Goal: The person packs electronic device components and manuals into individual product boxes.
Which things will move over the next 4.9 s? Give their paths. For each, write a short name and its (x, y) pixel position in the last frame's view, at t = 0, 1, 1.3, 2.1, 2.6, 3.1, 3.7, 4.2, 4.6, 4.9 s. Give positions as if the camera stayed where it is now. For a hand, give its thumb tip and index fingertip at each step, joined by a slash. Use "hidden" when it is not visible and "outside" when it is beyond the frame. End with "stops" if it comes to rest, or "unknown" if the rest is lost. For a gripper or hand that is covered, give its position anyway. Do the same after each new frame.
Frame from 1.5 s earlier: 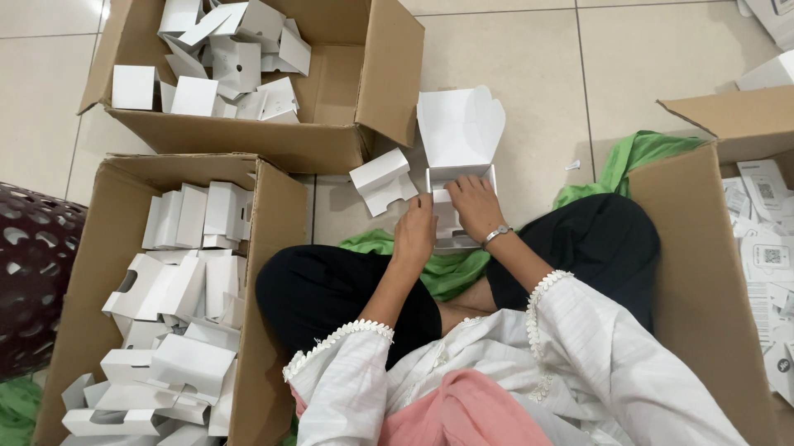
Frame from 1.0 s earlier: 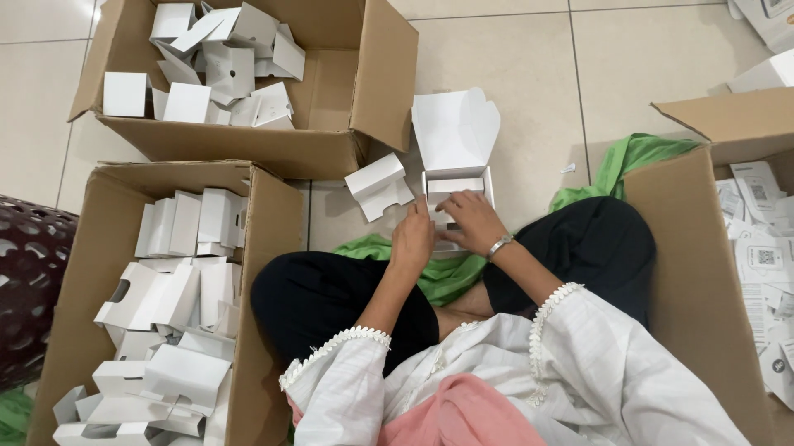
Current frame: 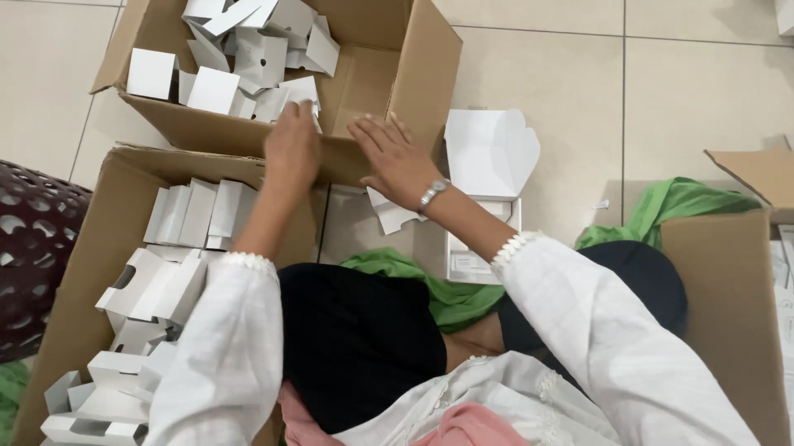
white folded cardboard insert: (213, 92) (266, 73) (383, 138) (497, 239) (498, 249) (496, 256) (490, 250) (489, 243) (485, 240) (485, 247)
left hand: (310, 129)/(305, 114) (283, 99)/(238, 92) (355, 165)/(370, 159) (476, 225)/(452, 196) (468, 217)/(463, 219) (465, 218)/(460, 223) (463, 217)/(457, 225) (469, 228)/(464, 208) (456, 221)/(445, 198) (456, 233)/(442, 214)
right hand: (365, 179)/(357, 132) (360, 164)/(354, 134) (366, 176)/(359, 144) (538, 253)/(532, 232) (527, 262)/(524, 251) (518, 250)/(535, 218) (516, 236)/(517, 216) (511, 235)/(516, 211) (499, 240)/(539, 207) (482, 278)/(526, 218)

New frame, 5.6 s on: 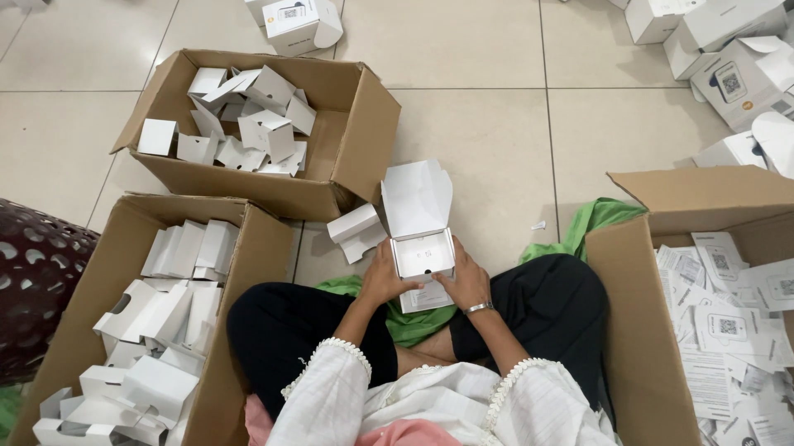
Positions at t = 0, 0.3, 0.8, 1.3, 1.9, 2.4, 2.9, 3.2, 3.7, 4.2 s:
white product box with hinged lid and QR code: (422, 242) (419, 242) (420, 242) (427, 243) (448, 234) (410, 244) (417, 255) (417, 252) (420, 264) (419, 268)
white folded cardboard insert: (423, 255) (421, 255) (424, 253) (432, 254) (451, 252) (419, 256) (424, 256) (425, 258) (427, 267) (425, 280)
left hand: (421, 286)/(394, 236) (414, 282)/(390, 239) (415, 278)/(393, 237) (404, 241)/(404, 227) (428, 227)/(435, 209) (412, 262)/(387, 214) (389, 245)/(386, 225) (389, 243)/(389, 224) stops
right hand: (434, 277)/(456, 234) (434, 276)/(454, 234) (436, 273)/(456, 236) (438, 277)/(464, 259) (440, 273)/(479, 259) (426, 276)/(455, 250) (428, 275)/(460, 242) (458, 268)/(461, 243) (470, 262)/(465, 252) (474, 262)/(468, 249)

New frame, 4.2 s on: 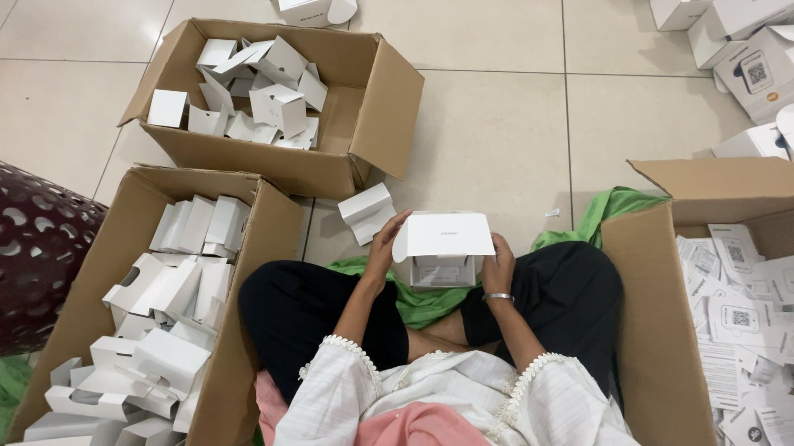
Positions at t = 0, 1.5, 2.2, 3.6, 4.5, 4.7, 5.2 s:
white product box with hinged lid and QR code: (443, 249) (430, 243) (492, 253) hidden hidden hidden hidden
white product box with hinged lid and QR code: (751, 144) (751, 144) (751, 144) (751, 144) (751, 144) (744, 138) (735, 144)
left hand: (404, 225)/(410, 210) (402, 230)/(393, 216) (396, 223)/(385, 218) (473, 178)/(463, 167) (720, 123)/(719, 98) (720, 139)/(745, 98) (735, 163)/(741, 99)
right hand: (490, 248)/(484, 234) (446, 238)/(456, 225) (486, 218)/(475, 219) (529, 147)/(529, 136) outside outside outside

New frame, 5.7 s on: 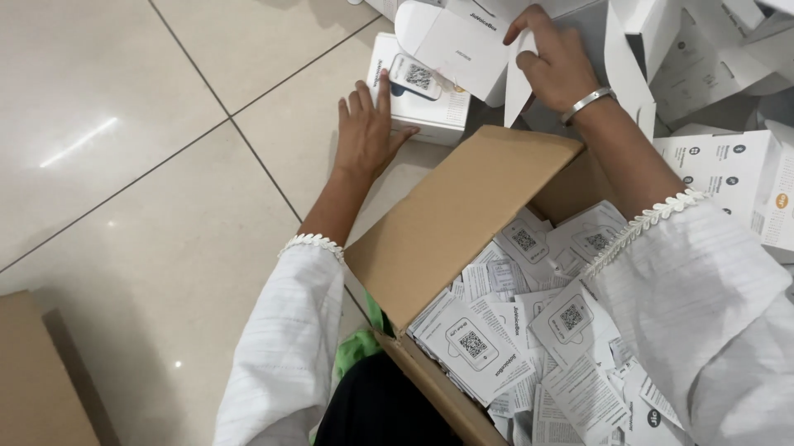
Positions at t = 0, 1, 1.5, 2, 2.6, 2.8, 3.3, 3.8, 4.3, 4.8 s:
white product box with hinged lid and QR code: (418, 89) (250, 378) (237, 403) (223, 406) outside outside outside outside (187, 408) (176, 421)
white product box with loose open flaps: (577, 62) (434, 20) stops
left hand: (420, 132)/(379, 71) (220, 419)/(218, 397) (224, 436)/(194, 400) (219, 432)/(201, 421) outside outside outside outside/(239, 430) outside/(245, 436) outside
right hand: (531, 54)/(516, 34) (252, 363)/(271, 308) (253, 405)/(229, 324) (252, 387)/(239, 319) outside/(195, 435) outside outside outside outside (235, 430)/(185, 397)

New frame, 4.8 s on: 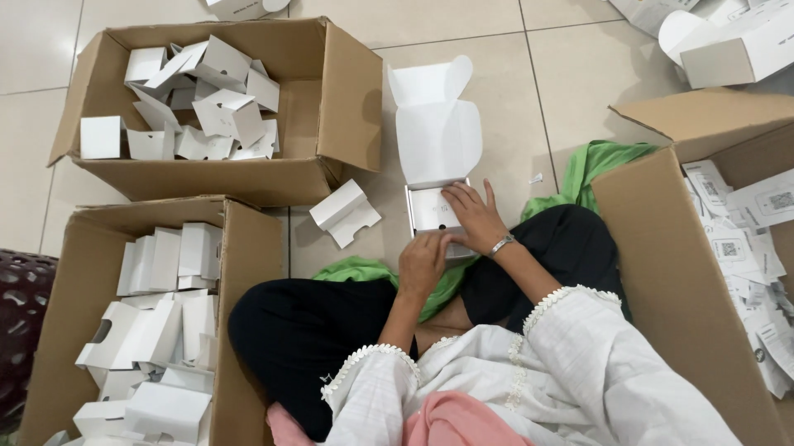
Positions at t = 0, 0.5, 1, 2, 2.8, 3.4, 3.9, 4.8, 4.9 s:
white product box with hinged lid and QR code: (442, 198) (441, 203) (440, 198) (447, 200) (455, 225) (457, 244) (457, 244) (449, 194) (450, 193)
left hand: (451, 242)/(443, 236) (416, 228)/(407, 215) (421, 232)/(410, 215) (409, 156)/(415, 156) (413, 187)/(420, 183) (424, 217)/(407, 203) (413, 218)/(418, 233) (407, 180)/(413, 188) (408, 178)/(413, 186)
right hand: (447, 237)/(445, 192) (449, 230)/(444, 190) (454, 227)/(440, 204) (505, 184)/(486, 178) (503, 187)/(483, 190) (483, 212)/(479, 190) (483, 201)/(479, 210) (488, 163)/(480, 179) (486, 163)/(481, 179)

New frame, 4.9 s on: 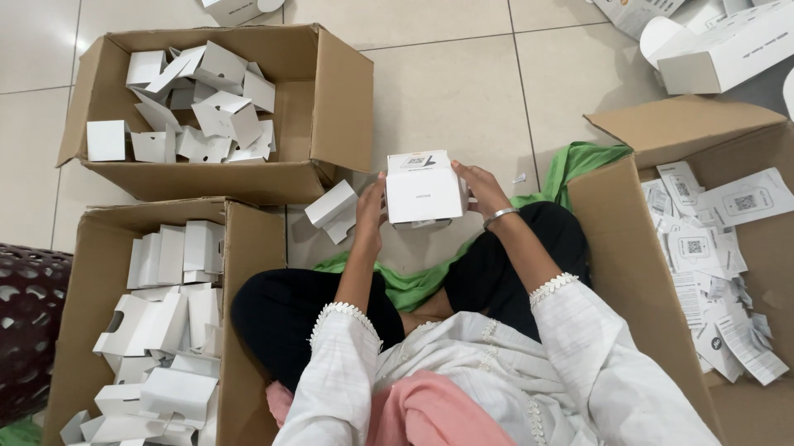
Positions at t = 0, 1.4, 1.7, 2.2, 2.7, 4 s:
white product box with hinged lid and QR code: (423, 190) (413, 184) (412, 185) (414, 194) (416, 167) hidden
left hand: (382, 177)/(390, 184) (365, 165)/(372, 159) (368, 167)/(373, 172) (398, 219)/(374, 214) (399, 223)/(396, 203) (326, 135)/(301, 113)
right hand: (455, 162)/(453, 175) (456, 154)/(452, 158) (451, 167)/(447, 167) (451, 211)/(455, 202) (412, 218)/(406, 170) (392, 125)/(386, 117)

